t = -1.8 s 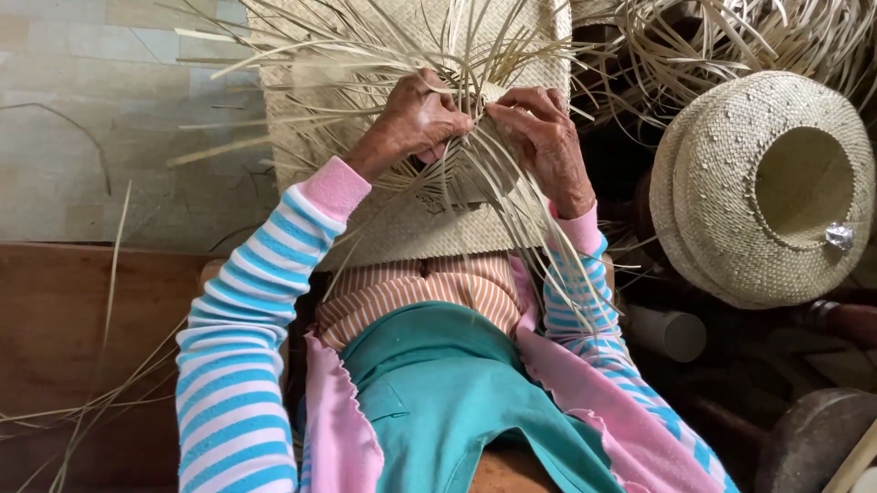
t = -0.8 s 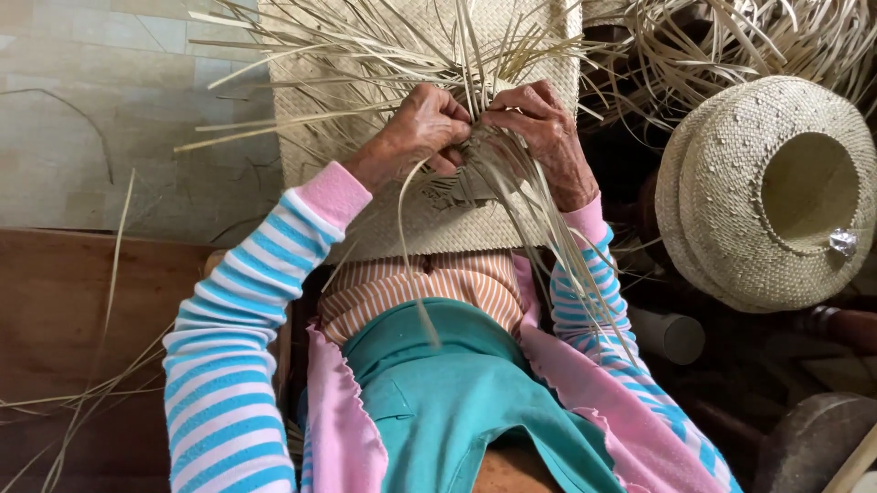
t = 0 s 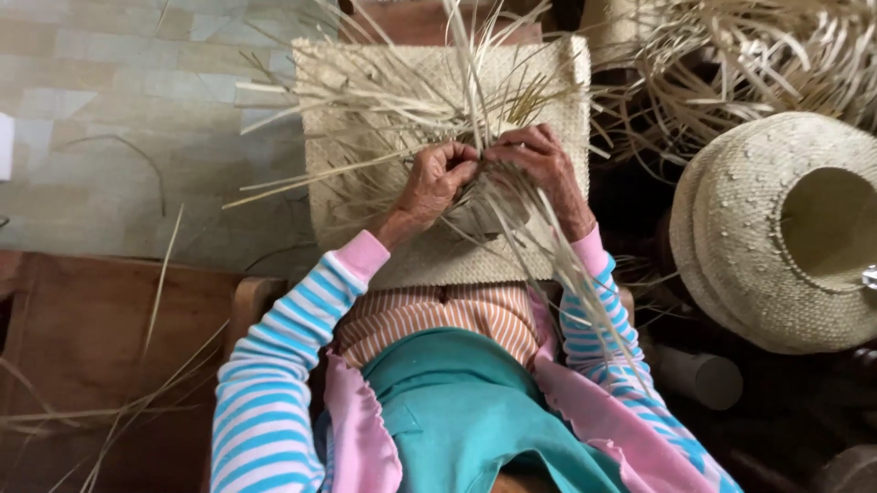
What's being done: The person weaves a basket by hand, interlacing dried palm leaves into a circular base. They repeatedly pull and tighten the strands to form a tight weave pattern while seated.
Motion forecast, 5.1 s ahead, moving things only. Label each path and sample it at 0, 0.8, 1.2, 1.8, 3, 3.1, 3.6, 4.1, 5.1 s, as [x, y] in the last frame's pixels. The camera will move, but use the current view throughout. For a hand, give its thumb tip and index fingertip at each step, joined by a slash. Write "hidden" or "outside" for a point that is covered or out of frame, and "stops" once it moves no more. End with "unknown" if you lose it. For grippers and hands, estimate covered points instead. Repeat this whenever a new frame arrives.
left hand: [477, 163]/[477, 159] [482, 165]/[475, 153] [480, 162]/[474, 152] [477, 162]/[483, 159] [490, 149]/[482, 146] [491, 152]/[484, 142] [488, 152]/[487, 159] [499, 151]/[482, 159] [497, 149]/[492, 147]
right hand: [488, 174]/[489, 158] [476, 159]/[480, 158] [484, 167]/[488, 167] [485, 166]/[485, 169] [497, 160]/[499, 164] [506, 144]/[507, 152] [502, 152]/[507, 156] [509, 124]/[513, 130] [504, 135]/[507, 127]

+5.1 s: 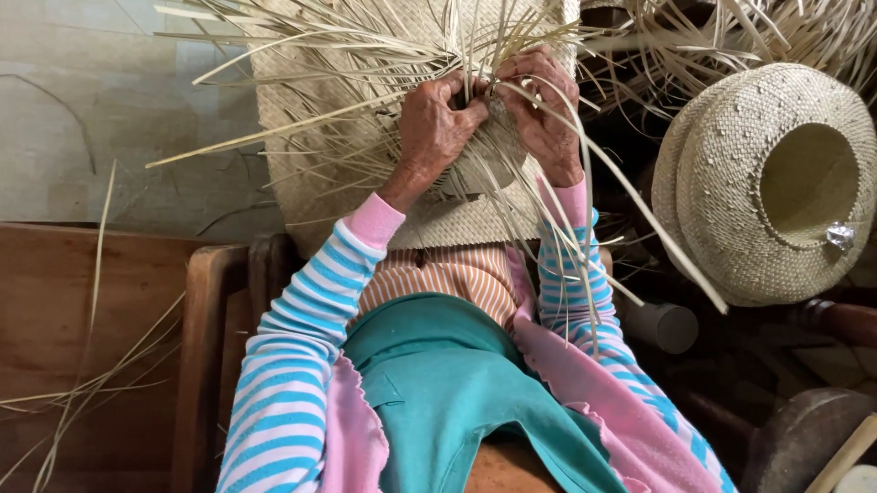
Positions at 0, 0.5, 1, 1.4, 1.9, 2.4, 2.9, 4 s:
left hand: [485, 99]/[479, 97] [487, 96]/[477, 103] [488, 90]/[478, 84] [494, 93]/[482, 85] [487, 89]/[484, 85] [492, 87]/[465, 77] [489, 91]/[464, 83] [471, 104]/[462, 97]
right hand: [496, 84]/[500, 73] [494, 93]/[499, 96] [517, 89]/[510, 98] [518, 67]/[523, 71] [544, 63]/[548, 61] [515, 74]/[529, 92] [501, 63]/[507, 63] [508, 84]/[496, 67]

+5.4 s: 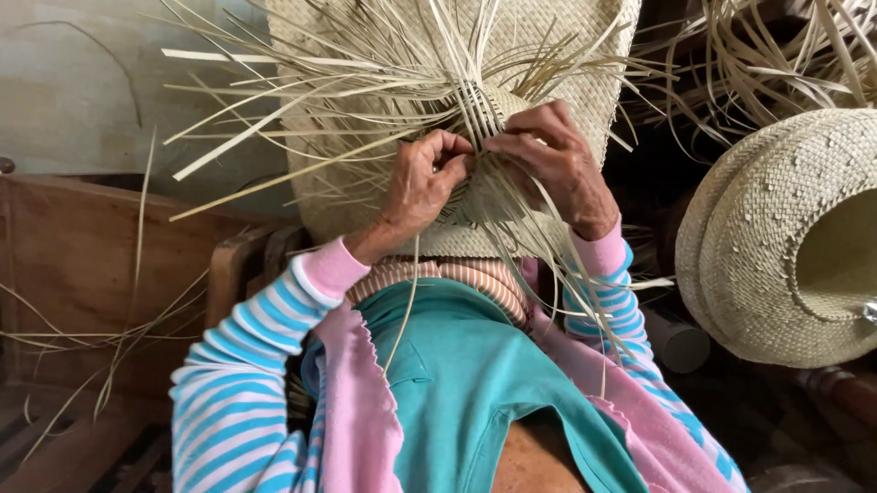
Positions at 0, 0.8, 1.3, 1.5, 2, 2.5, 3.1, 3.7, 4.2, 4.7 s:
left hand: [472, 159]/[474, 150] [472, 161]/[470, 143] [478, 164]/[469, 143] [470, 168]/[471, 150] [477, 154]/[469, 135] [469, 154]/[481, 148] [477, 161]/[463, 150] [485, 155]/[482, 141] [487, 144]/[469, 115] [496, 136]/[465, 144]
right hand: [496, 159]/[490, 142] [482, 176]/[483, 167] [474, 127]/[476, 127] [484, 144]/[480, 138] [483, 141]/[493, 140] [487, 159]/[486, 159] [492, 108]/[488, 104] [503, 164]/[507, 164] [509, 125]/[509, 137] [542, 195]/[517, 180]

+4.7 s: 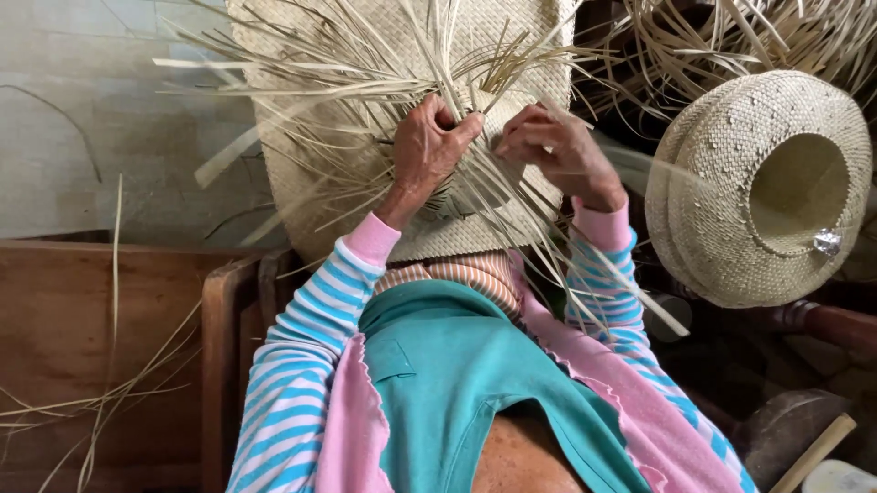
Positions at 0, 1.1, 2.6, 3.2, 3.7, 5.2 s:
partly woven palm-leaf basket: [469, 148] [461, 147] [460, 154] [456, 150] [453, 161] [450, 178]
left hand: [477, 118]/[449, 130] [464, 133]/[448, 137] [447, 151]/[433, 159] [434, 145]/[445, 146] [448, 172]/[452, 166] [454, 171]/[455, 154]
right hand: [531, 154]/[507, 145] [534, 148]/[525, 143] [531, 148]/[518, 132] [528, 142]/[518, 114] [511, 142]/[517, 116] [462, 181]/[467, 162]

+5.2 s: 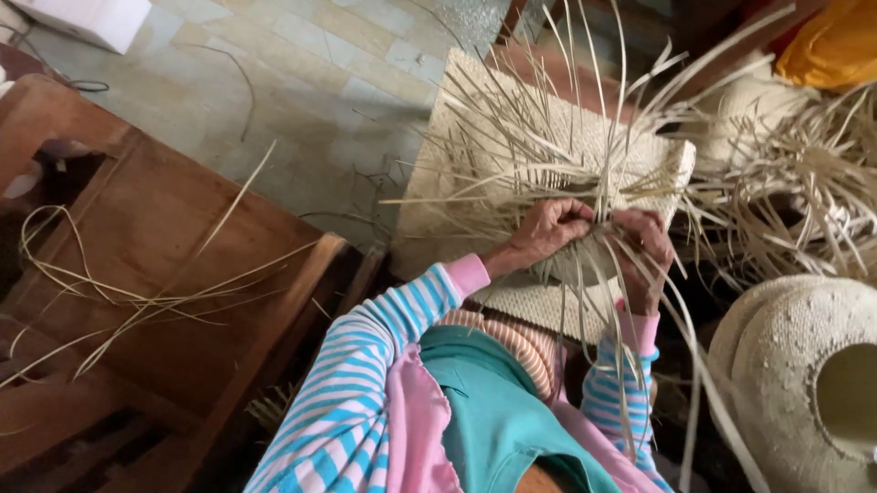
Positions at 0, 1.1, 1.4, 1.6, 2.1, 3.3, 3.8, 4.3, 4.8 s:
partly woven palm-leaf basket: [586, 230] [597, 218] [602, 216] [603, 214] [597, 217] stops
left hand: [588, 228]/[593, 217] [598, 222]/[602, 215] [599, 221]/[602, 214] [598, 220]/[602, 211] [604, 222]/[600, 210] [605, 214]/[607, 213] [614, 217]/[617, 213] [619, 216]/[614, 210] [617, 208]/[603, 202]
right hand: [603, 232]/[616, 219] [612, 227]/[627, 207] [608, 212]/[611, 210] [613, 211]/[616, 212] [621, 210]/[622, 215] [609, 230]/[609, 227] [616, 206]/[626, 208] [619, 204]/[628, 205] [634, 212]/[637, 218]

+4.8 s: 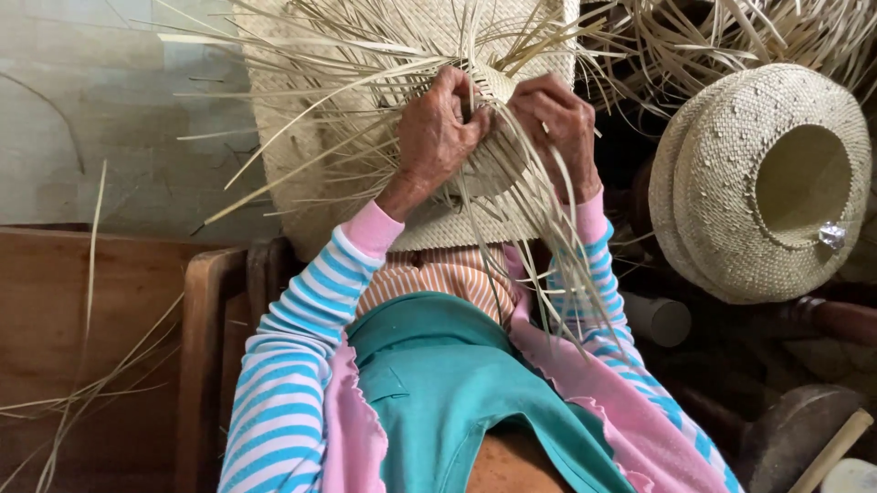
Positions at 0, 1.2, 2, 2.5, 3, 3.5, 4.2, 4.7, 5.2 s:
partly woven palm-leaf basket: [473, 131] [493, 105] [492, 106] [488, 115] [490, 112] [485, 119] [479, 124] stops
left hand: [490, 102]/[472, 101] [505, 112]/[470, 84] [506, 111]/[473, 98] [494, 116]/[475, 101] [500, 108]/[487, 95] [500, 104]/[462, 68] [490, 106]/[464, 90] [496, 102]/[470, 94] [494, 96]/[467, 86]
right hand: [510, 101]/[515, 107] [507, 83]/[501, 62] [535, 37]/[535, 34] [541, 65]/[564, 93] [513, 76]/[511, 88] [530, 66]/[535, 90] [515, 73]/[521, 103] [505, 82]/[512, 104] [510, 93]/[515, 104]

